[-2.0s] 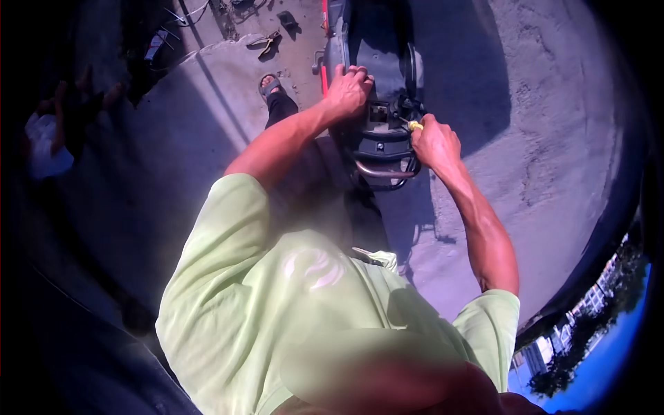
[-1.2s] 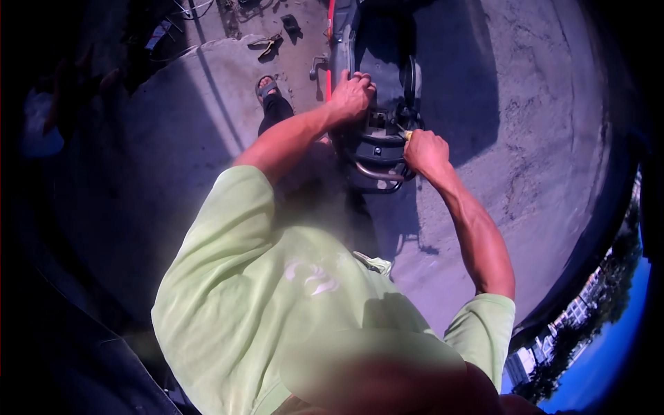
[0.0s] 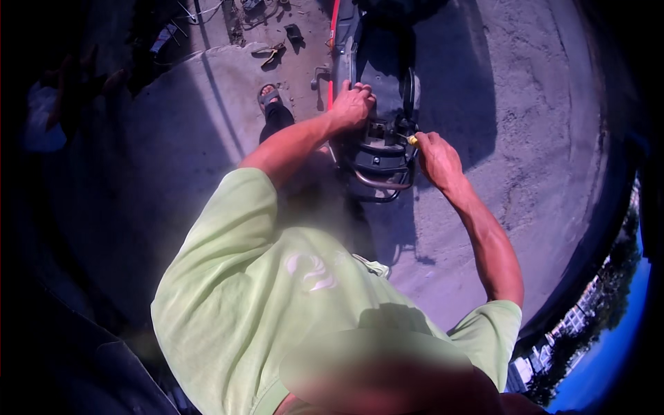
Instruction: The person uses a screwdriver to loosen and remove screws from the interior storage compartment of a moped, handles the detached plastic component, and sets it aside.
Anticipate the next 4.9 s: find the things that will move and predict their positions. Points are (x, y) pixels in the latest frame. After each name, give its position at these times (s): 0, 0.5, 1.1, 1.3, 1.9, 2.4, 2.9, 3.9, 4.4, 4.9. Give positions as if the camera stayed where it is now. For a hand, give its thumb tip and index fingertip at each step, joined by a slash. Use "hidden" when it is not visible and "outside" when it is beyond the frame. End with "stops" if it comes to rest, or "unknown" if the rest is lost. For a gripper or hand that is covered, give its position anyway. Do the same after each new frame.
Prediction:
right hand: (422, 152)/(421, 136) (418, 142)/(426, 125) (416, 143)/(427, 127) (416, 140)/(426, 124) (419, 142)/(428, 125) (415, 142)/(423, 131) (410, 145)/(419, 137) (412, 143)/(419, 130) (409, 136)/(418, 128) (413, 137)/(425, 127)

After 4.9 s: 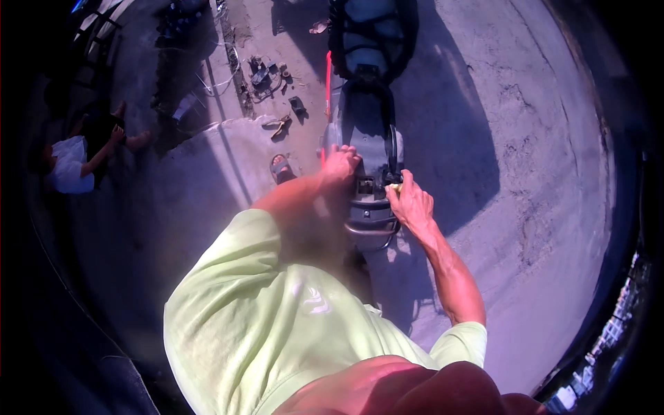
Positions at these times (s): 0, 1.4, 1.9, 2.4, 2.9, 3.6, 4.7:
right hand: (394, 188)/(405, 177) (394, 182)/(412, 185) (396, 195)/(404, 183) (397, 191)/(406, 185) (402, 200)/(405, 192) (398, 202)/(404, 198) (400, 193)/(403, 200)

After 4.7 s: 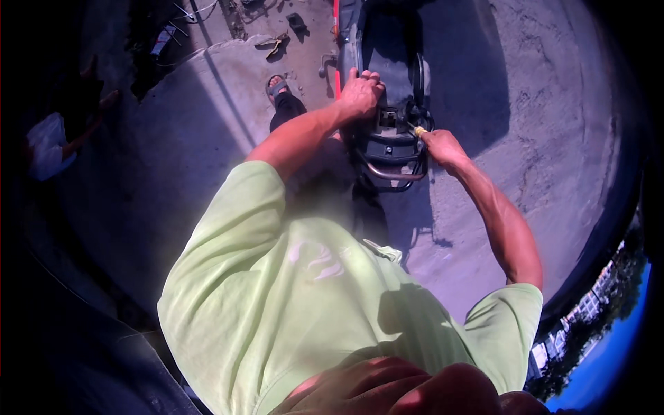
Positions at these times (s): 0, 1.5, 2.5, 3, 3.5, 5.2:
yellow-handled screwdriver: (418, 131) (420, 131) (418, 126) (423, 128) (418, 129) (404, 169)
left hand: (372, 101)/(379, 86) (373, 98)/(379, 86) (371, 99)/(378, 83) (370, 99)/(378, 83) (369, 98)/(375, 84) (371, 110)/(371, 115)
right hand: (425, 131)/(427, 138) (427, 132)/(423, 140) (424, 125)/(423, 132) (434, 128)/(429, 137) (423, 135)/(427, 132) (407, 189)/(416, 173)

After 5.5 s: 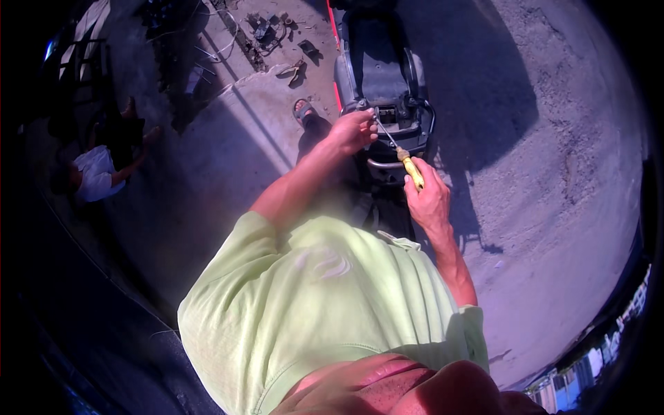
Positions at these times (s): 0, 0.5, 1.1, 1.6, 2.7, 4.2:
yellow-handled screwdriver: (404, 156) (403, 157) (404, 158) (397, 142) (436, 162) (437, 167)
right hand: (409, 177)/(415, 158) (409, 179)/(415, 160) (411, 179)/(415, 160) (406, 160)/(408, 143) (433, 179)/(443, 168) (435, 185)/(444, 173)

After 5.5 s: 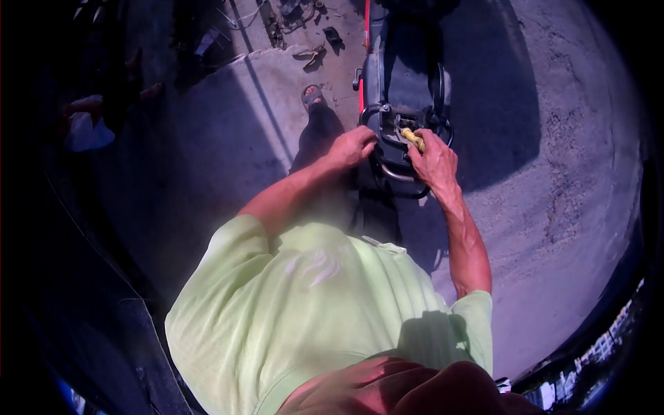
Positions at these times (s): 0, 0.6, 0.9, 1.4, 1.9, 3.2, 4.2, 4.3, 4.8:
yellow-handled screwdriver: (409, 135) (404, 129) (397, 125) (397, 123) (395, 125) hidden hidden hidden hidden
left hand: (372, 142)/(374, 138) (364, 126)/(361, 108) (297, 70)/(239, 40) (140, 82)/(69, 125) (366, 114)/(361, 79) (404, 141)/(407, 127) (390, 125)/(391, 114) (390, 124)/(391, 114) (401, 131)/(402, 122)
right hand: (412, 144)/(418, 133) (405, 137)/(414, 129) (400, 133)/(406, 117) (394, 131)/(401, 111) (395, 135)/(407, 122) (396, 138)/(408, 128) (376, 124)/(380, 117) (378, 122)/(383, 116) (400, 136)/(405, 132)

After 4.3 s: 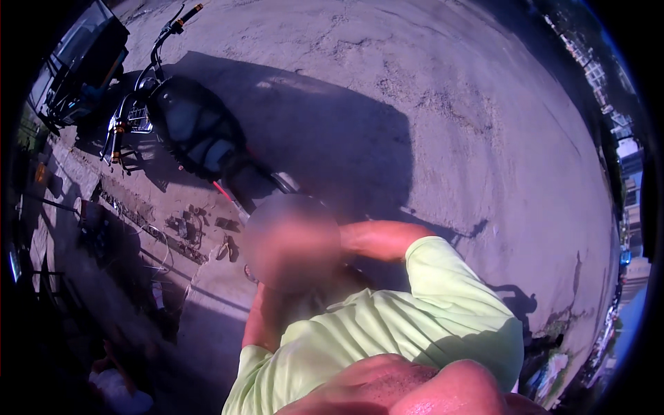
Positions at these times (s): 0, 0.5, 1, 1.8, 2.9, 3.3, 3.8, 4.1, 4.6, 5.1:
left hand: (287, 238)/(282, 233) (298, 233)/(294, 228) (298, 234)/(294, 227) (297, 230)/(293, 226) (297, 231)/(294, 228) (300, 232)/(295, 227) (298, 233)/(293, 227) (299, 233)/(294, 228) (301, 235)/(300, 224) (259, 242)/(260, 240)
right hand: (274, 246)/(273, 240) (288, 239)/(290, 233) (281, 241)/(283, 228) (280, 235)/(280, 222) (284, 235)/(286, 221) (287, 232)/(288, 219) (283, 236)/(286, 224) (283, 231)/(290, 220) (287, 232)/(287, 224) (288, 229)/(290, 224)

